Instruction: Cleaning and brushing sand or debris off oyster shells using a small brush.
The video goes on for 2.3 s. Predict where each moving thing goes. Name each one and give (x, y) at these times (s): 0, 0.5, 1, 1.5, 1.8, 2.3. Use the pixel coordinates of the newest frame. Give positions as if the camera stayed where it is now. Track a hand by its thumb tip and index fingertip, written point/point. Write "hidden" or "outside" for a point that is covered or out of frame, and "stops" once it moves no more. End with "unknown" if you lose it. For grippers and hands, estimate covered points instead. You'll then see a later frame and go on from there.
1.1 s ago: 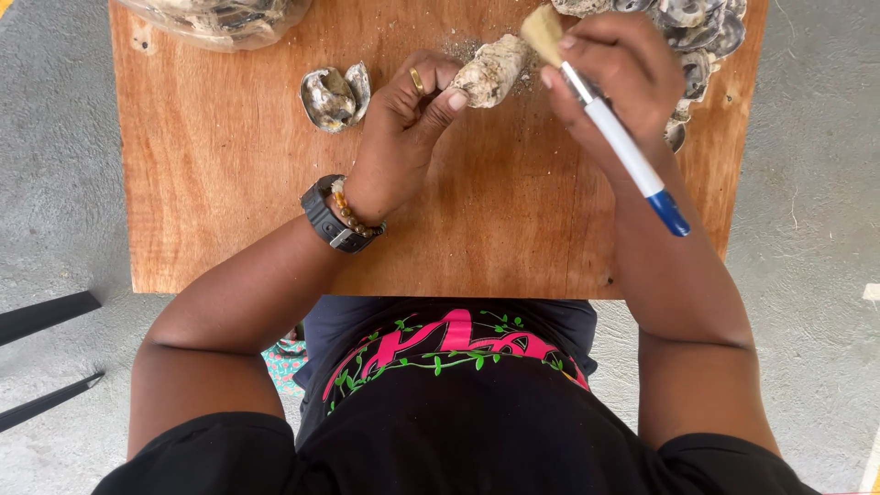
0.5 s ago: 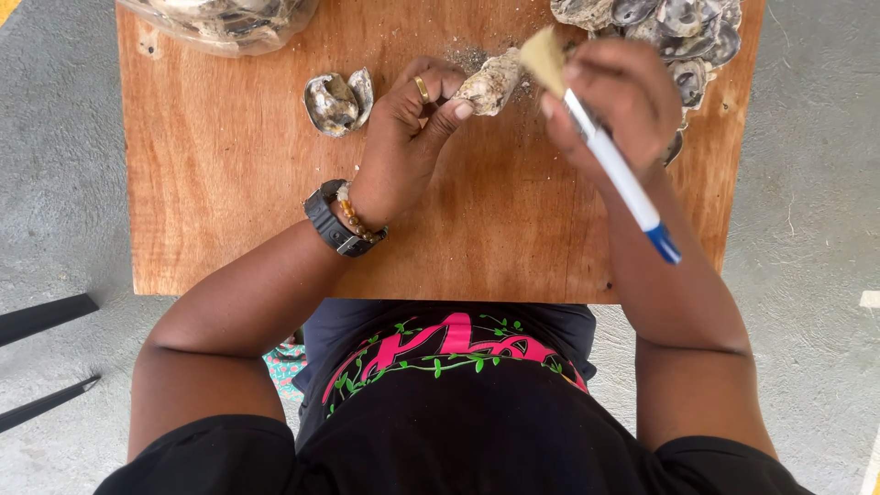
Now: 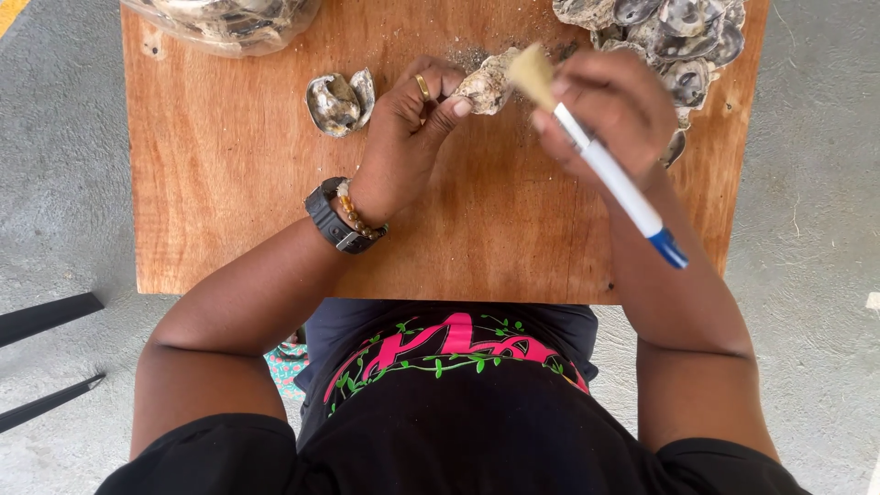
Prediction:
small brush with white and blue handle: (598, 155) (586, 175) (565, 184) (577, 167) (572, 192) (564, 189)
left hand: (470, 104)/(470, 104) (459, 99)/(469, 101) (459, 102)/(468, 103) (459, 108)/(472, 109) (449, 99)/(461, 111) (441, 91)/(457, 101)
right hand: (533, 94)/(559, 85) (518, 122)/(538, 108) (497, 138)/(518, 122) (511, 124)/(531, 109) (512, 132)/(534, 117) (505, 132)/(528, 121)

